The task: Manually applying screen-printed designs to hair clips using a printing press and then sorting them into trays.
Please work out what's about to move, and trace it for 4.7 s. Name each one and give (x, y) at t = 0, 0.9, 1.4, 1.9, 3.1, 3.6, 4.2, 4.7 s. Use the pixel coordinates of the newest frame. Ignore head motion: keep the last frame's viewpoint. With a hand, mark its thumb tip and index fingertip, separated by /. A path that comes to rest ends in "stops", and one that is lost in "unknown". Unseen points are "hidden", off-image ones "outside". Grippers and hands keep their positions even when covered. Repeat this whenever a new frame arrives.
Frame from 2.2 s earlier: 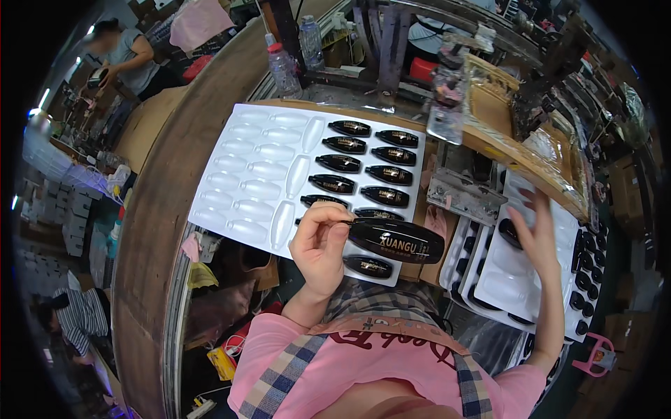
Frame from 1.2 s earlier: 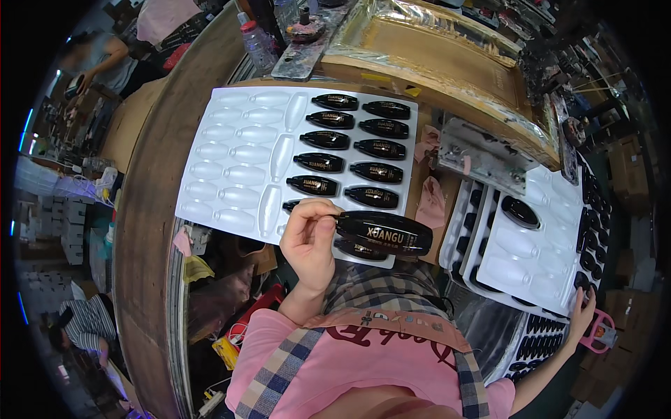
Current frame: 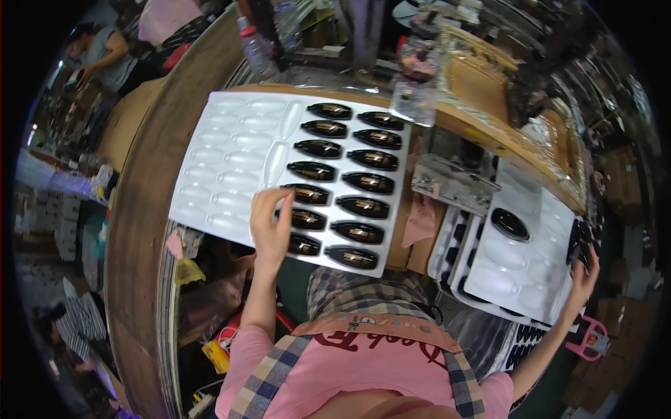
glossy black oval hair clip: hidden (319, 90) (276, 113) (282, 118) stops
glossy black oval hair clip: (584, 257) hidden hidden hidden hidden (352, 84) (266, 158) (270, 166)
left hand: (292, 199)/(291, 194) (287, 88)/(293, 94) (257, 123)/(260, 128) (271, 128)/(270, 130) (434, 114)/(438, 101) (341, 81)/(343, 76) (251, 173)/(247, 166) (263, 191)/(250, 175)
right hand: (581, 262)/(591, 248) (460, 169)/(470, 143) (532, 231)/(547, 201) (550, 250)/(560, 227) (581, 262)/(592, 246) (459, 168)/(472, 135) (563, 235)/(575, 216) (576, 303)/(583, 307)

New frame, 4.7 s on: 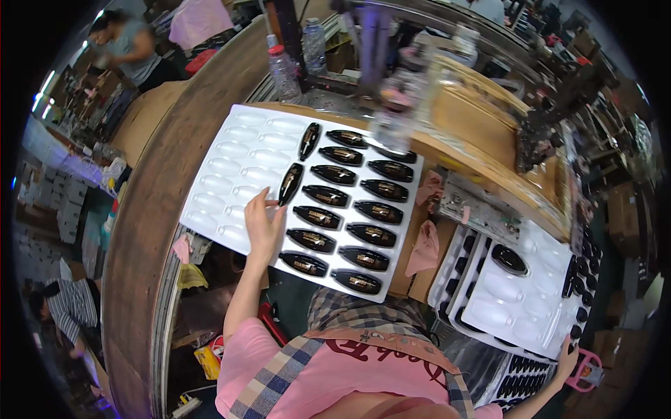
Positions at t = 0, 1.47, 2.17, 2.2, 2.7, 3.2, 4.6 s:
glossy black oval hair clip: hidden (263, 220) (272, 234) stops
left hand: (279, 207)/(268, 190) (244, 239)/(241, 231) (264, 249)/(253, 237) (270, 242)/(261, 230) (447, 146)/(450, 136) (371, 92)/(372, 82) (410, 137)/(410, 127)
right hand: (569, 338)/(576, 341) (550, 257)/(566, 242) (576, 332)/(586, 324) (577, 332)/(587, 324) (543, 257)/(555, 241) (471, 206)/(486, 181) (573, 268)/(583, 256)

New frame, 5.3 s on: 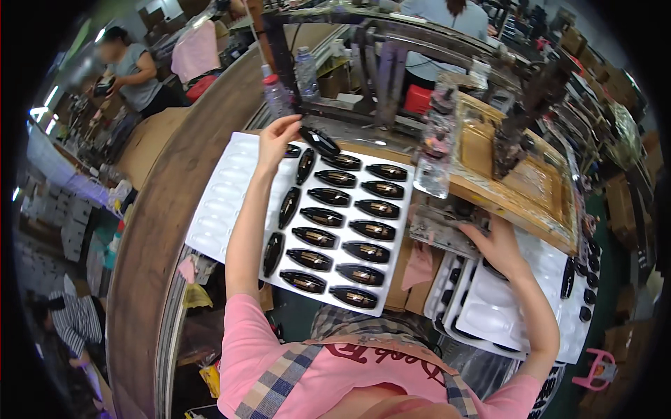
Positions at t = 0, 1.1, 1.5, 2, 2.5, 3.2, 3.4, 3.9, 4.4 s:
glossy black oval hair clip: (320, 141) (273, 166) stops
glossy black oval hair clip: hidden hidden hidden (292, 157) (270, 182) stops
glossy black oval hair clip: hidden (587, 263) (516, 231) hidden hidden hidden hidden (339, 161) (259, 197)
left hand: (296, 125)/(298, 120) (306, 142)/(297, 135) (444, 154)/(447, 146) (271, 143)/(271, 135) (246, 173)/(248, 170) (417, 162)/(421, 150) (436, 154)/(440, 144) (311, 143)/(313, 132) (236, 192)/(237, 188)
right hand: (468, 226)/(480, 203) (579, 263)/(588, 254) (506, 239)/(515, 220) (462, 225)/(475, 202) (576, 250)/(582, 245) (588, 241)/(593, 236) (554, 239)/(564, 223) (463, 222)/(476, 199) (557, 271)/(564, 257)

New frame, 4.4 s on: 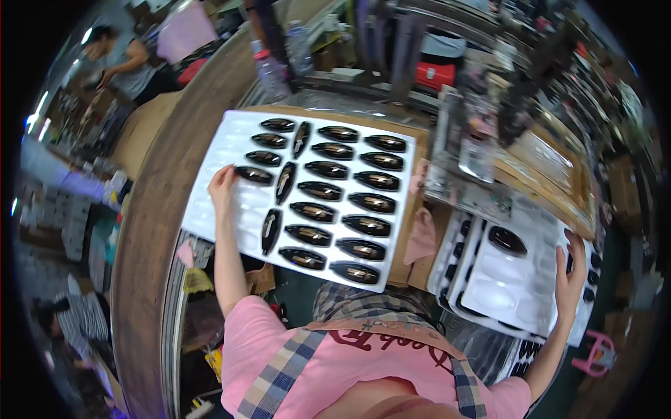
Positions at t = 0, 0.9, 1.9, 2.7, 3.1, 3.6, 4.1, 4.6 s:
glossy black oval hair clip: hidden hidden (232, 184) (247, 198) stops
glossy black oval hair clip: hidden (599, 288) hidden hidden hidden (244, 188) (235, 215) (232, 217)
glossy black oval hair clip: hidden hidden hidden (597, 264) (522, 202) hidden hidden hidden
left hand: (229, 171)/(230, 167) (374, 131)/(374, 122) (210, 176)/(206, 168) (330, 134)/(330, 126) (444, 111)/(445, 101) (225, 171)/(230, 170) (221, 199)/(223, 211) (268, 163)/(265, 160)
right hand: (563, 249)/(570, 235) (594, 282)/(613, 281) (551, 215)/(560, 203) (596, 269)/(601, 263) (508, 198)/(516, 177) (511, 210)/(518, 191) (597, 241)/(604, 245) (603, 265)/(610, 260)

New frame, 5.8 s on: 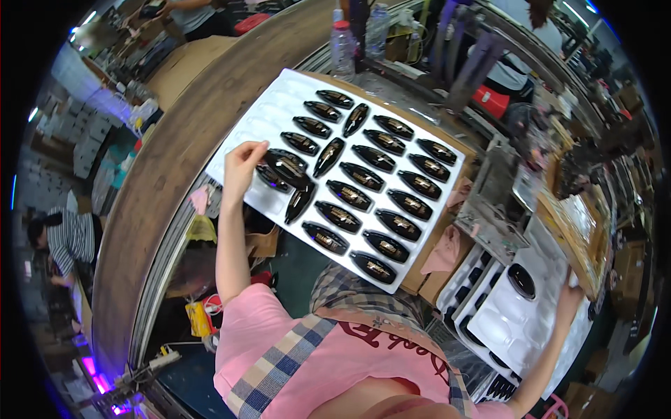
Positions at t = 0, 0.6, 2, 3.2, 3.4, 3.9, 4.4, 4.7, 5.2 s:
glossy black oval hair clip: (285, 168) (268, 195) stops
glossy black oval hair clip: hidden (592, 293) hidden hidden hidden hidden (398, 108) (304, 85) (289, 90)
left hand: (266, 145)/(268, 149) (245, 164)/(241, 160) (292, 73)/(296, 67) (375, 84)/(380, 79) (451, 141)/(462, 132) (508, 160)/(515, 152) (382, 81)/(387, 74) (283, 72)/(285, 66) (276, 78)/(271, 84)
right hand: (565, 276)/(576, 270) (591, 301)/(595, 306) (554, 272)/(561, 265) (594, 275)/(600, 277) (588, 271)/(593, 278) (546, 265)/(557, 250) (503, 221)/(515, 203) (526, 251)/(542, 237) (576, 305)/(580, 300)

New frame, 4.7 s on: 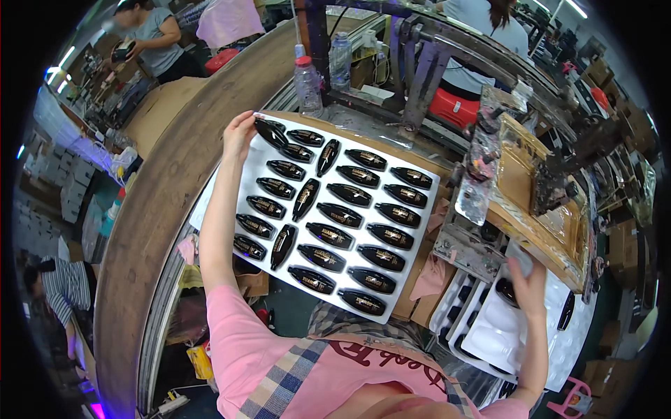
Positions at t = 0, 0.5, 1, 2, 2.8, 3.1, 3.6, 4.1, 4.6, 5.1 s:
glossy black oval hair clip: (270, 133) (259, 136) stops
glossy black oval hair clip: hidden hidden hidden hidden (291, 146) (248, 151) (249, 157) stops
glossy black oval hair clip: (598, 284) (598, 284) (598, 284) (600, 277) hidden hidden hidden hidden (271, 155) (241, 169)
glossy black oval hair clip: (566, 311) (566, 311) (566, 311) (566, 311) (566, 311) (566, 311) (576, 308) (531, 257) hidden hidden
left hand: (251, 118)/(253, 112) (247, 122)/(243, 128) (238, 125)/(228, 133) (464, 179)/(468, 168) (272, 126)/(274, 116) (230, 142)/(228, 134) (280, 128)/(282, 118) (477, 159)/(479, 157) (260, 129)/(262, 133) (229, 154)/(223, 166)
right hand: (511, 262)/(526, 243) (573, 299)/(576, 292) (596, 298)/(598, 293) (594, 277)/(600, 271) (532, 263)/(539, 253) (566, 305)/(577, 295) (581, 309)/(586, 298) (514, 250)/(523, 234) (526, 259)/(536, 244) (576, 273)/(585, 266)

